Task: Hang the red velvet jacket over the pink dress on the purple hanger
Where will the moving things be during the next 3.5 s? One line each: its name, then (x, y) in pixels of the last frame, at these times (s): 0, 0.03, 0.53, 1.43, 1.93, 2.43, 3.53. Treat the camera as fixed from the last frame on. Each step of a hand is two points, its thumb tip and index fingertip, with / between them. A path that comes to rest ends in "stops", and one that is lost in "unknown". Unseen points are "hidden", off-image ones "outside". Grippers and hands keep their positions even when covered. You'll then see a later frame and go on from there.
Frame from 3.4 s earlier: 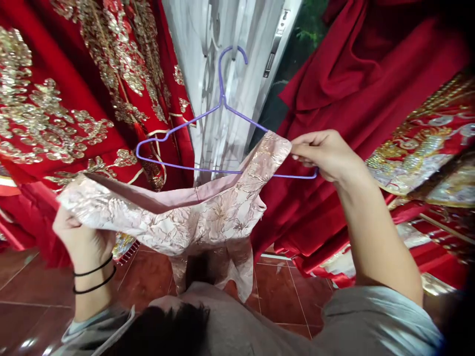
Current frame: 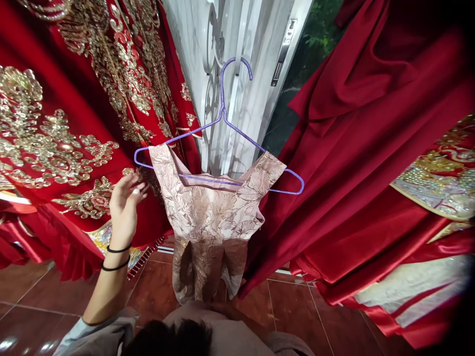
red velvet jacket: hidden hidden (211, 282) (201, 242) (182, 234) (193, 259) (114, 280)
left hand: (141, 189)/(134, 177) (143, 194)/(136, 182) (177, 233)/(180, 228) (163, 206)/(146, 197) unknown

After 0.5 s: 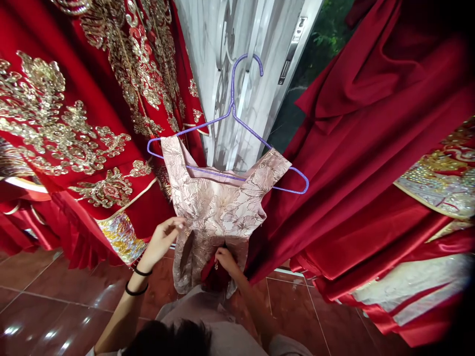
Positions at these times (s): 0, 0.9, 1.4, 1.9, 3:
red velvet jacket: (215, 274) (207, 234) (189, 225) (200, 249) (128, 264)
left hand: (183, 225)/(186, 222) (172, 197)/(156, 189) unknown
right hand: (200, 250)/(203, 255) (240, 221)/(246, 197) (244, 234)/(250, 236) (212, 225)/(222, 225) (154, 147)/(159, 144)

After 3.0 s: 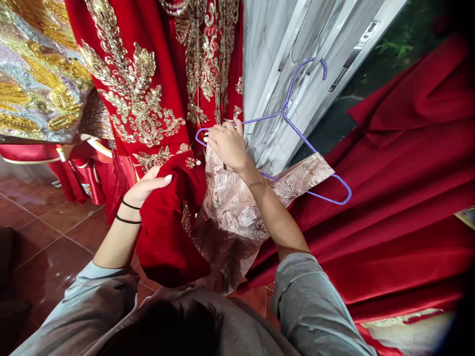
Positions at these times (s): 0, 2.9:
pink brocade dress: (239, 206) (253, 243)
red velvet jacket: (171, 222) (226, 189)
left hand: (176, 176)/(179, 174) (271, 117)/(264, 135)
right hand: (204, 132)/(205, 131) (268, 174)/(265, 174)

